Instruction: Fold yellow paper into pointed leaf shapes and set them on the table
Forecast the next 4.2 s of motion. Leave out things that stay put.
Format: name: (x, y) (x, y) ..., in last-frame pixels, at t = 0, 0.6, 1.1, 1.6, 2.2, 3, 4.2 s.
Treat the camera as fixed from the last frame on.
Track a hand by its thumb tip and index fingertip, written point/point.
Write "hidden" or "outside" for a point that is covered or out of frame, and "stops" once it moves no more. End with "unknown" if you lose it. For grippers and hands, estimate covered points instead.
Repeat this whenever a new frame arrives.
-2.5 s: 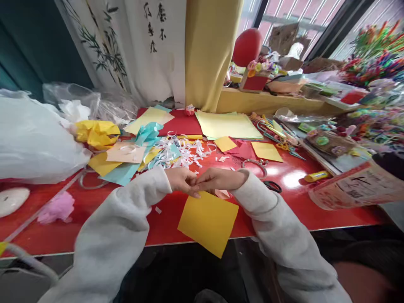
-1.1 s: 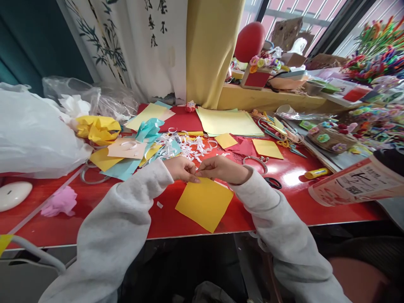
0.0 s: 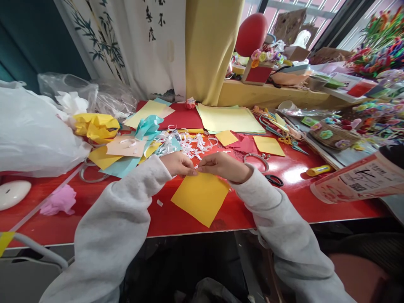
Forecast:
yellow paper sheet: (201, 198) (201, 194) (198, 191) (200, 189) (198, 185) (198, 182) (199, 178)
left hand: (200, 174)/(192, 177) (199, 171)/(196, 174) (200, 170)/(193, 173) (199, 169)/(195, 170) (200, 167)/(194, 170) (200, 166)/(194, 168) (201, 164)/(196, 169)
right hand: (198, 170)/(199, 172) (199, 167)/(200, 169) (200, 166)/(199, 167) (200, 166)/(200, 168) (201, 165)/(199, 167) (202, 166)/(200, 167) (204, 162)/(201, 163)

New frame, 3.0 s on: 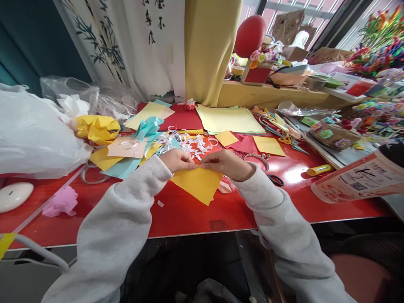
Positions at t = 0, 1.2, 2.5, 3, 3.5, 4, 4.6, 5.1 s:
yellow paper sheet: (198, 183) (199, 178) (201, 175) (200, 174) (201, 171) (201, 169) (200, 168) (202, 166)

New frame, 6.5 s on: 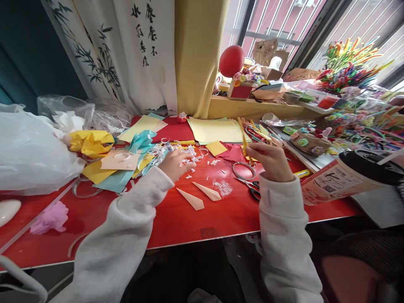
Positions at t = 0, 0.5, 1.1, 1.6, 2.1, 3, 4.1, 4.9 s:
yellow paper sheet: (244, 143) (276, 148) (270, 153) (216, 135) (212, 140) (197, 153) (203, 161) (205, 162)
thin white tape roll: (244, 171) (246, 173) (252, 157) (191, 145) (193, 151) (193, 153) (203, 175) (205, 176)
left hand: (195, 164)/(193, 158) (238, 170)/(241, 173) (246, 146)/(241, 150) (190, 154)/(191, 152) (198, 164)/(197, 168) (199, 159)/(201, 159) (201, 169)/(204, 169) (202, 173)/(205, 171)
right hand: (245, 150)/(240, 148) (276, 157)/(275, 152) (265, 163)/(258, 163) (217, 141)/(214, 143) (213, 153)/(209, 157) (206, 161)/(201, 165) (209, 166)/(207, 174) (213, 168)/(213, 177)

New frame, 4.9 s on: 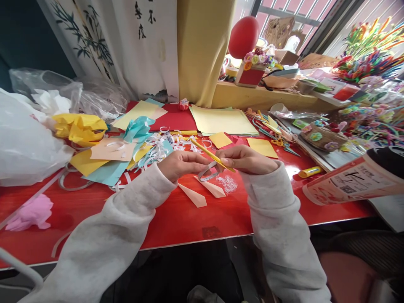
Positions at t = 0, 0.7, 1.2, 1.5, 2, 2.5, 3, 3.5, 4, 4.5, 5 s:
yellow paper sheet: (211, 155) (207, 168) (212, 163) (213, 148) (211, 135) (191, 149) (193, 146) (191, 148) (199, 137) (208, 133) (195, 154)
thin white tape roll: (210, 171) (202, 175) (205, 173) (210, 170) (202, 159) (199, 164) (206, 163) (203, 171) (202, 172) (207, 154) (200, 168)
left hand: (206, 168)/(210, 165) (202, 173)/(203, 174) (201, 172)/(211, 174) (209, 164)/(212, 161) (194, 150)/(197, 154) (191, 152)/(191, 151) (197, 151)/(196, 153) (201, 156)/(196, 158) (192, 147)/(193, 150) (201, 150)/(190, 118) (199, 156)/(199, 138)
right hand: (221, 161)/(220, 172) (217, 172)/(224, 182) (221, 170)/(227, 180) (221, 158)/(219, 169) (216, 144)/(213, 152) (200, 157)/(200, 164) (204, 150)/(205, 165) (203, 155)/(203, 164) (207, 153)/(208, 159) (217, 140)/(213, 150) (204, 157)/(203, 165)

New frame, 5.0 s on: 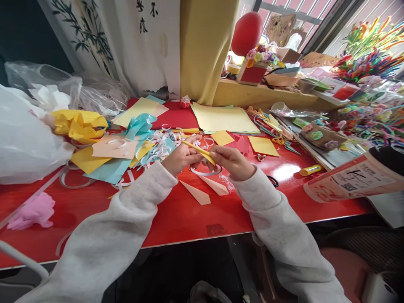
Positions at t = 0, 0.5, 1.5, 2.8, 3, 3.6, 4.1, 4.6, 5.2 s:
yellow paper sheet: (201, 151) (208, 137) (199, 145) (203, 150) (203, 149) (201, 150) (198, 149) (198, 149) (201, 150)
left hand: (204, 154)/(203, 136) (197, 148)/(201, 147) (198, 154)/(195, 152) (201, 155)/(201, 154) (201, 155)/(202, 155) (196, 156)/(198, 153) (195, 157)/(192, 153) (195, 158)/(195, 155) (196, 157)/(196, 154)
right hand: (211, 155)/(208, 163) (215, 142)/(212, 150) (205, 150)/(202, 157) (204, 150)/(201, 156) stops

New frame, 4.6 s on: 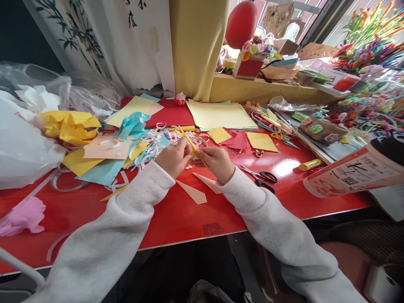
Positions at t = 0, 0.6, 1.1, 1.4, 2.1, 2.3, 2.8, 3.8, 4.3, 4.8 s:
yellow paper sheet: (192, 146) (195, 148) (194, 149) (193, 148) (193, 146) (195, 142) (189, 141) (181, 145) (189, 140) (188, 140)
left hand: (189, 156)/(189, 152) (190, 155)/(190, 152) (188, 155)/(188, 152) (189, 155)/(188, 152) (191, 154)/(188, 145) (192, 148)/(190, 155) (195, 153)/(193, 155) (195, 149)/(192, 153) (190, 149)/(188, 146) (193, 153)/(191, 152)

